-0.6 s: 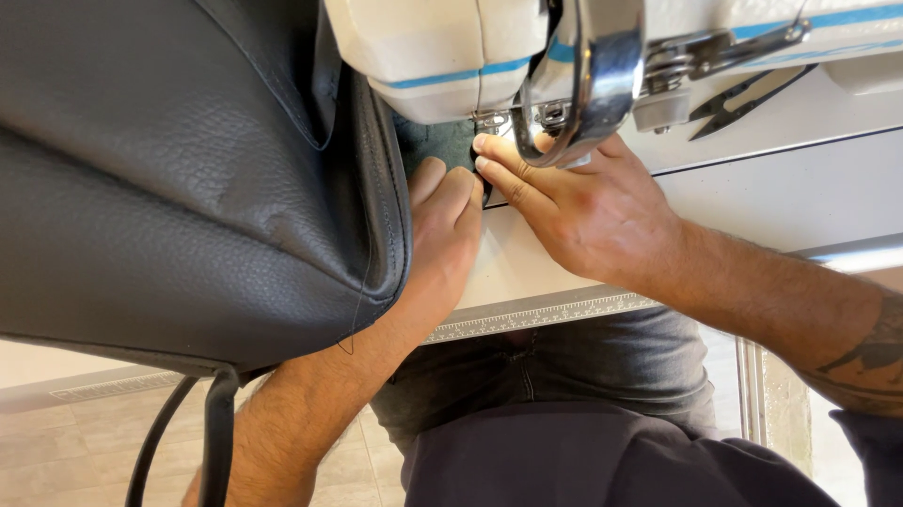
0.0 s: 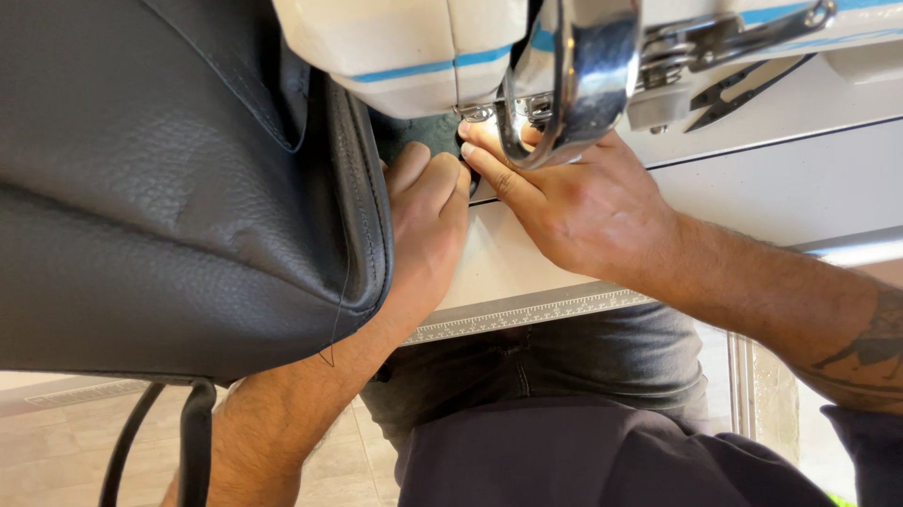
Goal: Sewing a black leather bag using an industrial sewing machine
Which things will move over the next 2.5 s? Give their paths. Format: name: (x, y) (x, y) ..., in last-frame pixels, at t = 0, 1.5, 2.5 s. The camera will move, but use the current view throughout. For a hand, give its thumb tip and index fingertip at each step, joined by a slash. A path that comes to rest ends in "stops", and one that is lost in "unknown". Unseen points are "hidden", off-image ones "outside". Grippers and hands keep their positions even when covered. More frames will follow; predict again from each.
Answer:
black leather bag: (183, 190) (51, 165) (70, 98)
left hand: (424, 200)/(443, 211) (433, 298)/(421, 189) unknown
right hand: (524, 168)/(469, 139) (495, 205)/(484, 166) (455, 275)/(435, 283)

